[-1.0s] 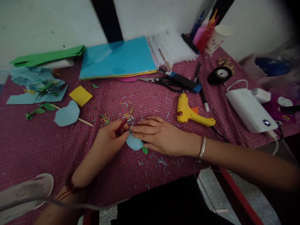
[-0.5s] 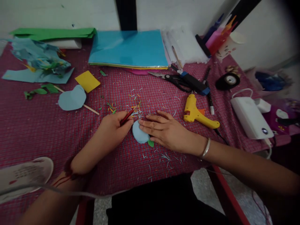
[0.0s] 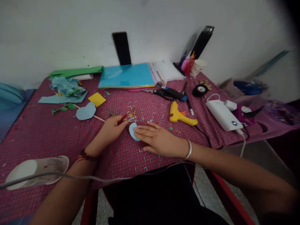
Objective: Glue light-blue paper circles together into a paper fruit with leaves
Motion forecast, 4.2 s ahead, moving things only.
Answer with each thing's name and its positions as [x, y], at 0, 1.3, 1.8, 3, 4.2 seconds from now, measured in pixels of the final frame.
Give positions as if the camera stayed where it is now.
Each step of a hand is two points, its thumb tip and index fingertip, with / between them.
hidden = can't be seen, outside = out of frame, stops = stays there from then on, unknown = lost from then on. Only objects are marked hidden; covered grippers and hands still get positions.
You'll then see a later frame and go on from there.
light-blue paper fruit with green leaves: [135, 132] [137, 127] [135, 128] [112, 112] [113, 113]
red pen: [122, 119] [113, 119] [122, 130] [94, 110] [100, 108]
left hand: [129, 121]/[126, 126] [125, 124]/[125, 116] [129, 132]/[127, 133] [104, 108]/[107, 101] [109, 107]/[114, 102]
right hand: [144, 147]/[135, 135] [137, 117]/[136, 113] [140, 111]/[135, 106] [128, 122]/[119, 106] [124, 118]/[123, 115]

